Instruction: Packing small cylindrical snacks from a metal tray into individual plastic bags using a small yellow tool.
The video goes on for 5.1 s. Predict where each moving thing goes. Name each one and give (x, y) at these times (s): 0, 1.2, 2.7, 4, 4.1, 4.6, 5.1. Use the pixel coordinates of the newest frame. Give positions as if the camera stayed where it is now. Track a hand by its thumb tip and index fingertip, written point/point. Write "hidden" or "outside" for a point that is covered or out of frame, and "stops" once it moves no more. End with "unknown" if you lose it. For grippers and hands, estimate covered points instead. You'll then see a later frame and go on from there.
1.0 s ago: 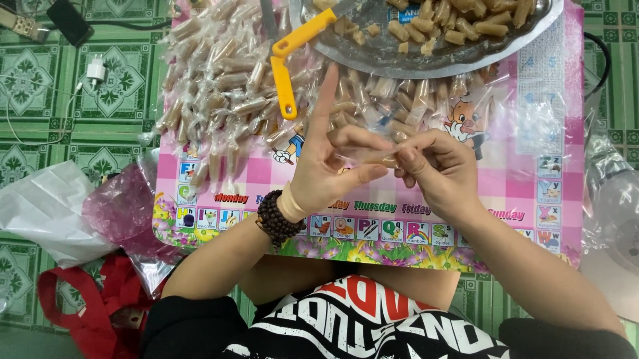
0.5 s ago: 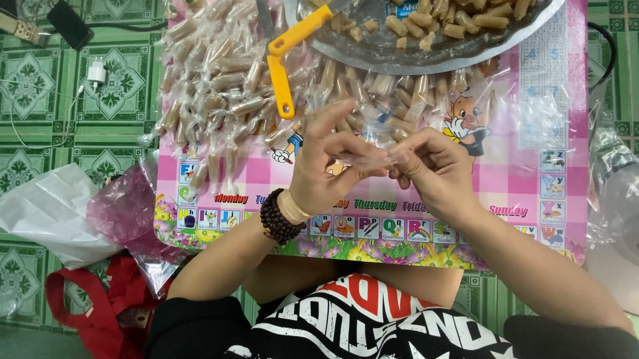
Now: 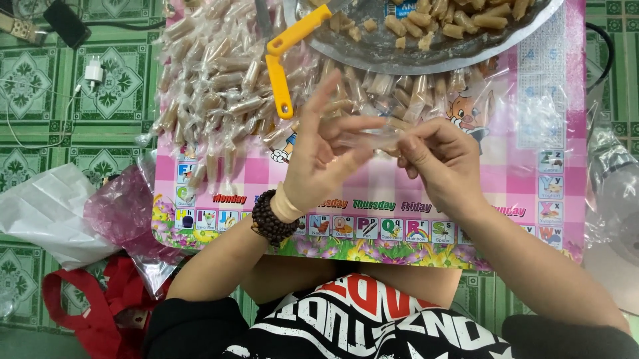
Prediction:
left hand: (371, 154)/(335, 77) (372, 156)/(329, 71) (357, 137)/(367, 151) (368, 143)/(371, 135) (371, 145)/(372, 137) (358, 135)/(370, 138) (351, 129)/(359, 149)
right hand: (407, 144)/(407, 143) (407, 135)/(402, 128) (414, 127)/(403, 119) (393, 145)/(392, 136) (392, 144)/(391, 135) (395, 142)/(393, 132) (399, 139)/(390, 128)

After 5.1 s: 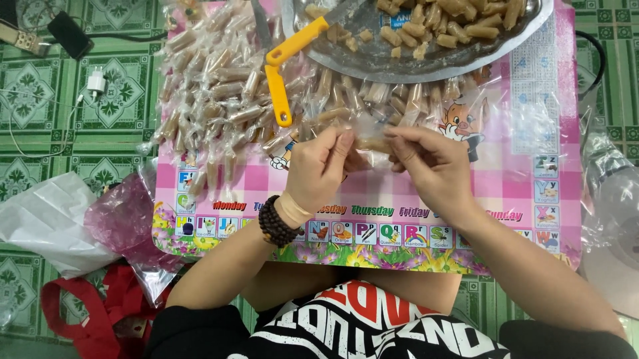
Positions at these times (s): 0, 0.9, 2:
left hand: (347, 131)/(355, 151) (345, 129)/(343, 160) (345, 138)/(353, 145)
right hand: (395, 140)/(386, 130) (399, 137)/(384, 131) (388, 156)/(380, 151)

